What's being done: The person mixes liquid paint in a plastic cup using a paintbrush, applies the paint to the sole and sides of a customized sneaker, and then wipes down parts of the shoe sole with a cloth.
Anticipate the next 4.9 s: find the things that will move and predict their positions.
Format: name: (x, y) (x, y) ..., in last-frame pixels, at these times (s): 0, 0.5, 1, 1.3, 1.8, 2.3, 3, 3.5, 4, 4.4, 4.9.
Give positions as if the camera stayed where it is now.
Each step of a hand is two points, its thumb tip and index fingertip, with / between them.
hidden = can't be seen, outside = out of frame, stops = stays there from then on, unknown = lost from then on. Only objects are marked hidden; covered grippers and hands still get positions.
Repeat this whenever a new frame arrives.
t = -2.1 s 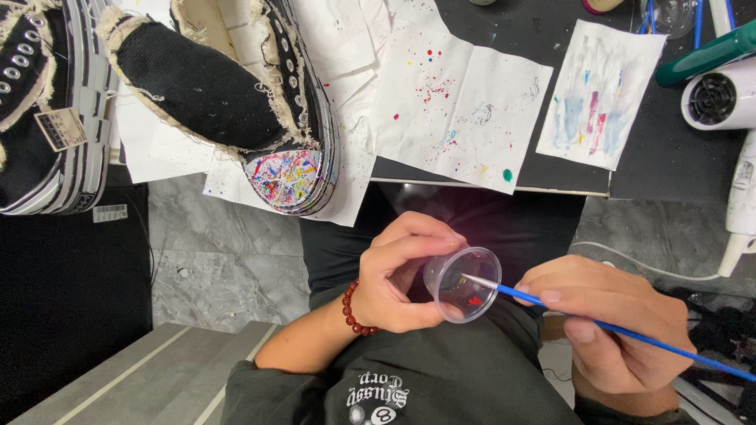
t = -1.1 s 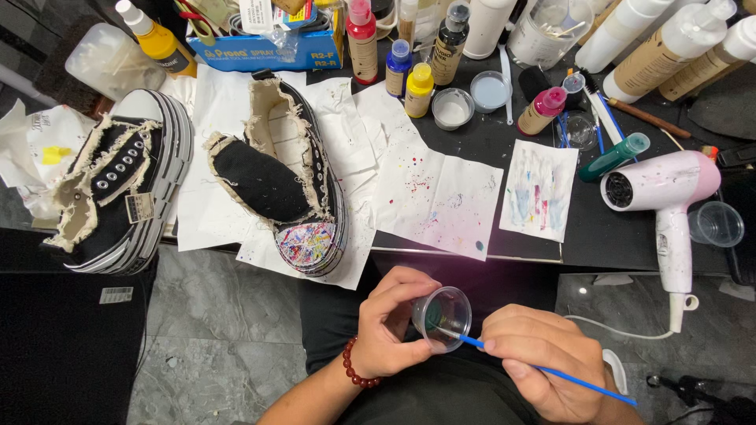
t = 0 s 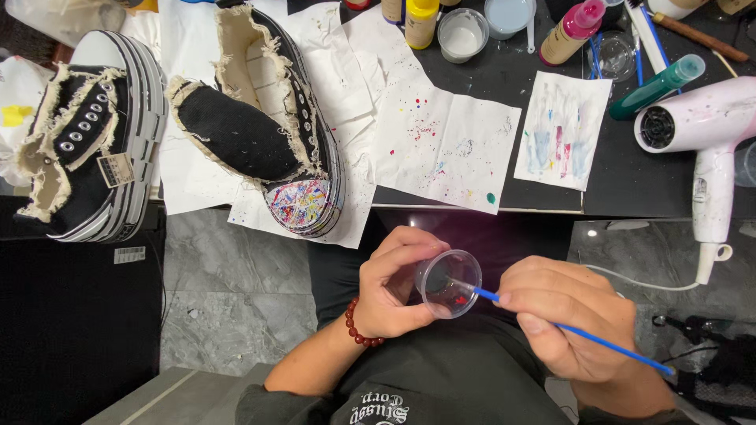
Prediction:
blue paintbrush: (560, 326) (554, 337) (558, 321) (567, 315) (552, 334) (552, 322) (544, 327) (543, 327) (570, 286) (556, 339) (563, 329)
right hand: (519, 307)/(509, 294) (507, 314)/(501, 300) (518, 301)/(508, 287) (533, 297)/(521, 279) (512, 313)/(507, 297) (510, 302)/(503, 288) (505, 306)/(497, 294) (504, 309)/(497, 297) (543, 282)/(521, 269) (515, 328)/(500, 310) (521, 299)/(510, 288)

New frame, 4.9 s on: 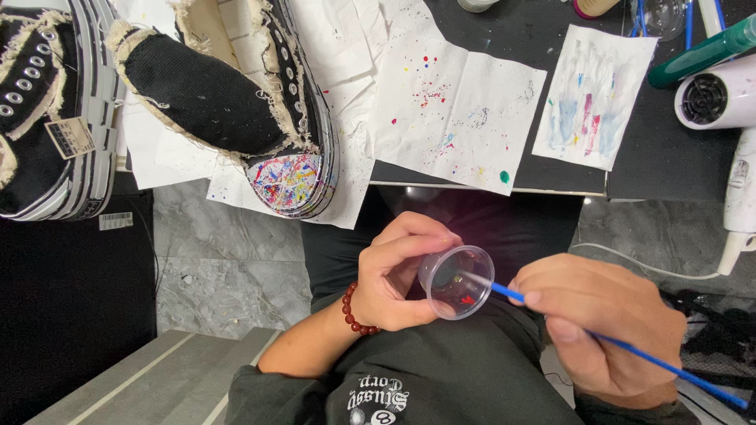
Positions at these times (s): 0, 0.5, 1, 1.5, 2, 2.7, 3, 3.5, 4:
blue paintbrush: (599, 336) (589, 340) (610, 320) (600, 331) (587, 335) (594, 329) (584, 336) (579, 336) (577, 330)
right hand: (550, 299)/(537, 285) (541, 314)/(532, 289) (570, 297)/(555, 274) (551, 294)/(547, 285) (528, 299)/(534, 284) (542, 283)/(544, 276) (530, 294)/(534, 294) (526, 292)/(532, 292) (519, 294)/(531, 291)

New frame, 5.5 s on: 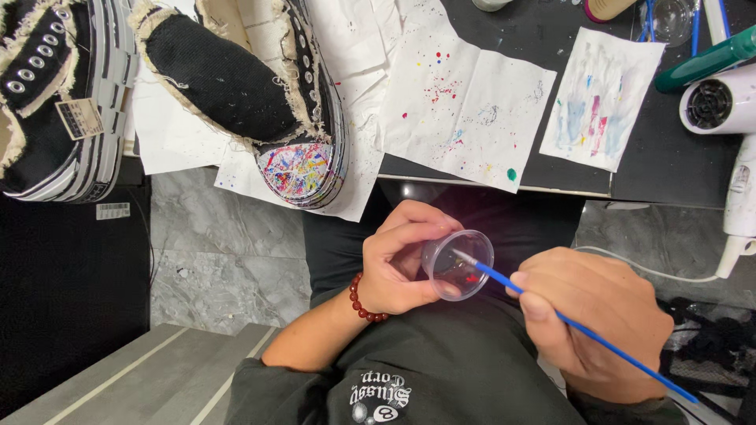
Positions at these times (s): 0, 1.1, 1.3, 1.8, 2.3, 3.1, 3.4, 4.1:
clear plastic paint cup: (458, 263) (466, 270) (466, 272) (464, 271) (469, 265) (558, 110) (540, 129) (581, 144)
blue paintbrush: (573, 323) (598, 315) (608, 311) (601, 333) (625, 294) (733, 220) (707, 213) (653, 209)
left hand: (454, 295)/(447, 231) (458, 300)/(452, 236) (459, 303)/(452, 238) (459, 301)/(451, 238) (463, 295)/(454, 235) (543, 131)/(527, 35) (521, 145)/(502, 40) (219, 67)/outside
right hand: (526, 286)/(528, 277) (554, 300)/(544, 277) (564, 296)/(549, 267) (554, 305)/(540, 284) (585, 278)/(567, 260) outside/(718, 230) (745, 222)/(694, 226) (676, 212)/(633, 216)

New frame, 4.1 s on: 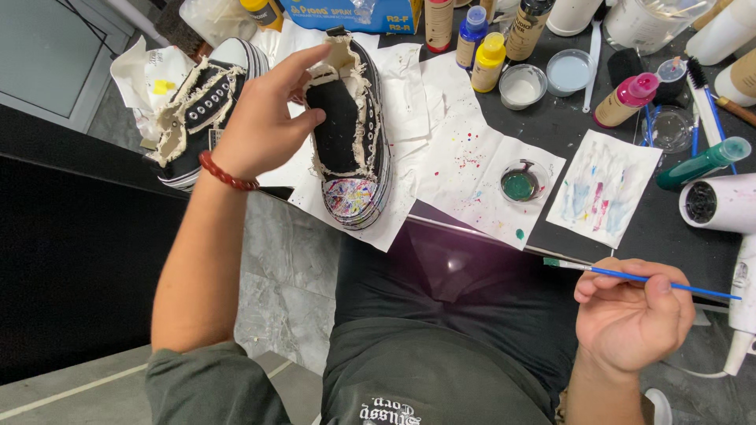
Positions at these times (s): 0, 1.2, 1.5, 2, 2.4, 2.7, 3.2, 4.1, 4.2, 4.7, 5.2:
blue paintbrush: (641, 280) (600, 278) (593, 278) (605, 270) (600, 272) (571, 275) (409, 172) (460, 200) (467, 218) (506, 227) (492, 227)
black sneaker with paint-splattered toe: (348, 132) (365, 131) (372, 129) (370, 95) (360, 81) (363, 81) (369, 86) (323, 73) (324, 75) (325, 77) (356, 103)
left hand: (323, 119)/(327, 51) (337, 102)/(387, 102) (354, 98)/(377, 105) (343, 58)/(366, 47) (343, 58)/(359, 21) (350, 64)/(358, 22) (360, 70)/(360, 34) (321, 31)/outside (320, 22)/outside (312, 45)/(304, 4) (320, 84)/(329, 76)
right hand: (661, 284)/(625, 284) (619, 276)/(582, 275) (611, 274)/(576, 274) (630, 270)/(595, 268) (624, 276)/(591, 268) (580, 285)/(563, 260) (393, 188)/(389, 170) (448, 225)/(438, 186) (451, 245)/(449, 203) (489, 246)/(476, 227) (484, 246)/(489, 227)

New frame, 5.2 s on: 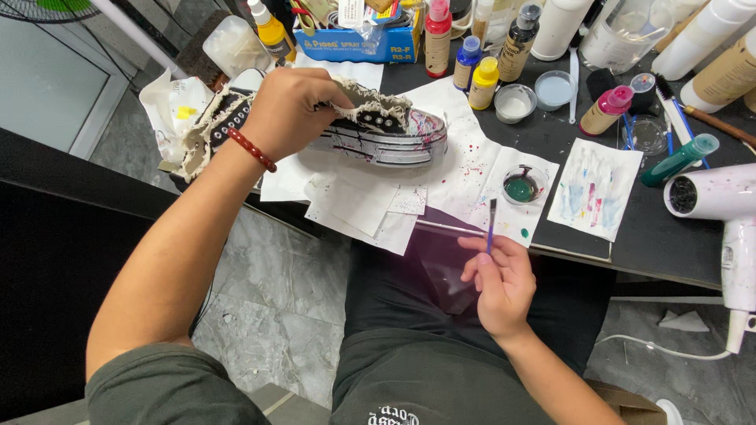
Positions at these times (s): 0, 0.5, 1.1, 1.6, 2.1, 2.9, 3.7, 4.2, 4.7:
blue paintbrush: (490, 238) (447, 246) (423, 242) (421, 246) (432, 258) (462, 245) (457, 247) (452, 244) (469, 222)
black sneaker with paint-splattered toe: (366, 128) (357, 149) stops
left hand: (336, 111)/(344, 104) (327, 166)/(316, 145) (407, 257)/(407, 237) (404, 271)/(404, 246) (415, 276)/(416, 250) (472, 274)/(459, 228) (462, 278)/(450, 236) (457, 278)/(441, 228) (470, 251)/(453, 198)
right hand: (484, 257)/(487, 238) (445, 249)/(451, 241) (427, 245)/(431, 241) (426, 250)/(429, 247) (435, 263)/(438, 257) (462, 249)/(462, 250) (457, 257)/(456, 255) (453, 252)/(454, 249) (467, 231)/(472, 227)

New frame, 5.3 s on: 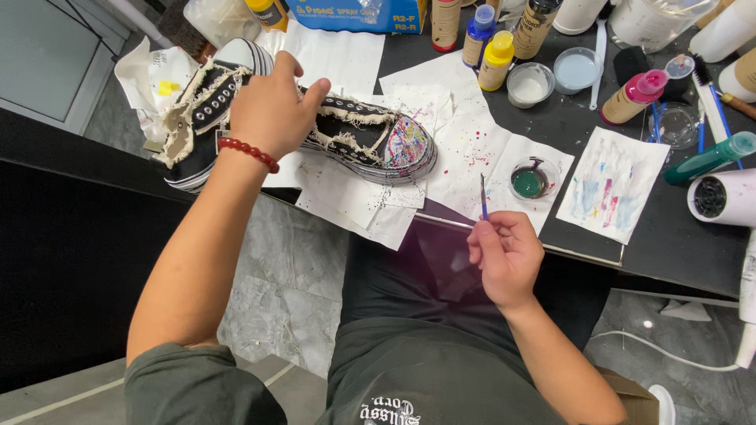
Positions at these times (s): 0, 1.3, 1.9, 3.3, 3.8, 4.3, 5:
blue paintbrush: (484, 213) (484, 226) (479, 233) (449, 224) (475, 223) (476, 224) (450, 222)
black sneaker with paint-splattered toe: (348, 136) (329, 104) (319, 101) (358, 113) (371, 49) (359, 81) (386, 104)
left hand: (322, 84)/(292, 78) (302, 11)/(292, 2) (330, 55)/(317, 29) (385, 78)/(362, 53) (355, 43)/(333, 23) (317, 70)/(327, 71) (449, 240)/(441, 211)
right hand: (481, 225)/(485, 222) (483, 239)/(484, 234) (478, 247)/(478, 242) (448, 237)/(453, 231) (475, 238)/(479, 232) (474, 237)/(478, 232) (448, 238)/(451, 236)

